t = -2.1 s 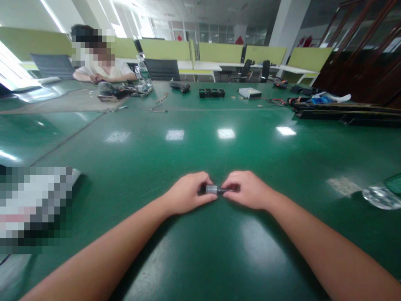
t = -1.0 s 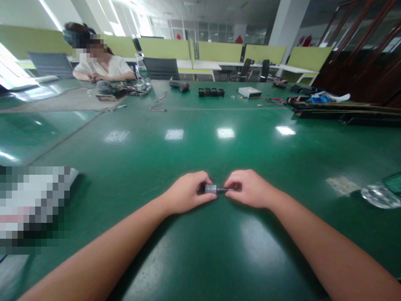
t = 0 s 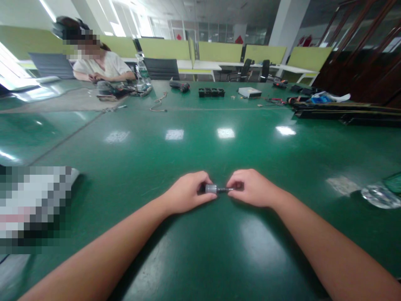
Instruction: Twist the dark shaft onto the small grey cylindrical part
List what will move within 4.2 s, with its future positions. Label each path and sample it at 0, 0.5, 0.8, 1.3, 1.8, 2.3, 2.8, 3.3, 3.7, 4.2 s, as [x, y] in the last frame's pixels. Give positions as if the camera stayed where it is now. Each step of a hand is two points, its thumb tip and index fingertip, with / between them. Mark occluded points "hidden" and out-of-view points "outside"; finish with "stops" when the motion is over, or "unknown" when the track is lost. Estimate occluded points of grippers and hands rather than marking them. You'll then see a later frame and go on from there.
right hand: [231, 193]/[229, 192] [233, 193]/[231, 192] [234, 193]/[232, 192] [238, 192]/[235, 191] [237, 192]/[235, 191] [228, 194]/[219, 182] [225, 196]/[220, 191] [223, 193]/[219, 190] stops

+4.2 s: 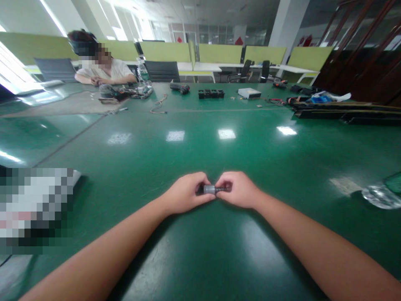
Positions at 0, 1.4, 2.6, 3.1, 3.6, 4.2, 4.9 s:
right hand: [219, 194]/[217, 191] [225, 195]/[221, 194] [230, 193]/[227, 192] [233, 192]/[231, 190] [237, 191]/[234, 190] [225, 195]/[215, 183] [220, 194]/[216, 191]

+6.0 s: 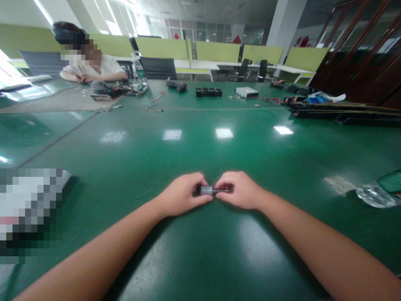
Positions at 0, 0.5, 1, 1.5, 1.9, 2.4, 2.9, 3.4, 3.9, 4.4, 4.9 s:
right hand: [218, 196]/[216, 193] [220, 196]/[217, 193] [222, 195]/[220, 194] [225, 195]/[222, 193] [226, 194]/[223, 192] [226, 193]/[224, 192] [230, 192]/[227, 191] [236, 190]/[233, 189] [226, 194]/[218, 183] [223, 196]/[216, 186] [220, 196]/[214, 189]

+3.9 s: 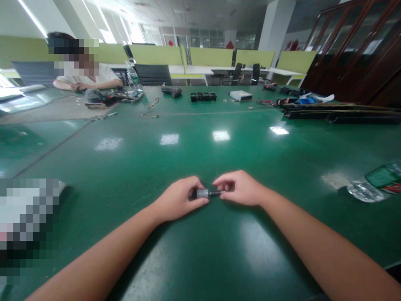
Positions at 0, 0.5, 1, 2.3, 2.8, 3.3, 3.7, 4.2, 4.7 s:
right hand: [222, 196]/[214, 186] [219, 199]/[212, 189] [216, 199]/[211, 192] [214, 196]/[210, 193] [217, 194]/[210, 192] [211, 194]/[209, 192] [213, 196]/[211, 193] stops

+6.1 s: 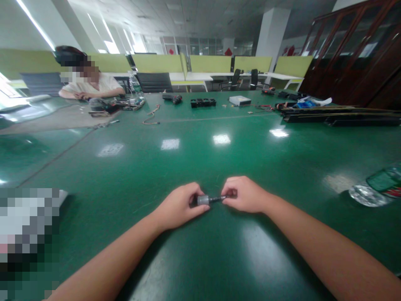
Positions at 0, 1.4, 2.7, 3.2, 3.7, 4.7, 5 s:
right hand: [225, 202]/[224, 200] [220, 204]/[214, 196] [218, 203]/[215, 201] [219, 204]/[217, 202] [220, 204]/[219, 201] [224, 203]/[222, 201] [224, 203]/[223, 201]

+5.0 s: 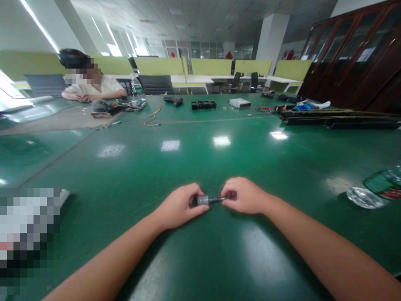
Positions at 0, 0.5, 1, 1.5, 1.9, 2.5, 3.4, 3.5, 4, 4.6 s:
right hand: [224, 203]/[223, 201] [226, 202]/[225, 200] [230, 201]/[229, 200] [229, 201]/[228, 200] [225, 202]/[212, 189] [217, 203]/[213, 199] [214, 204]/[211, 203] stops

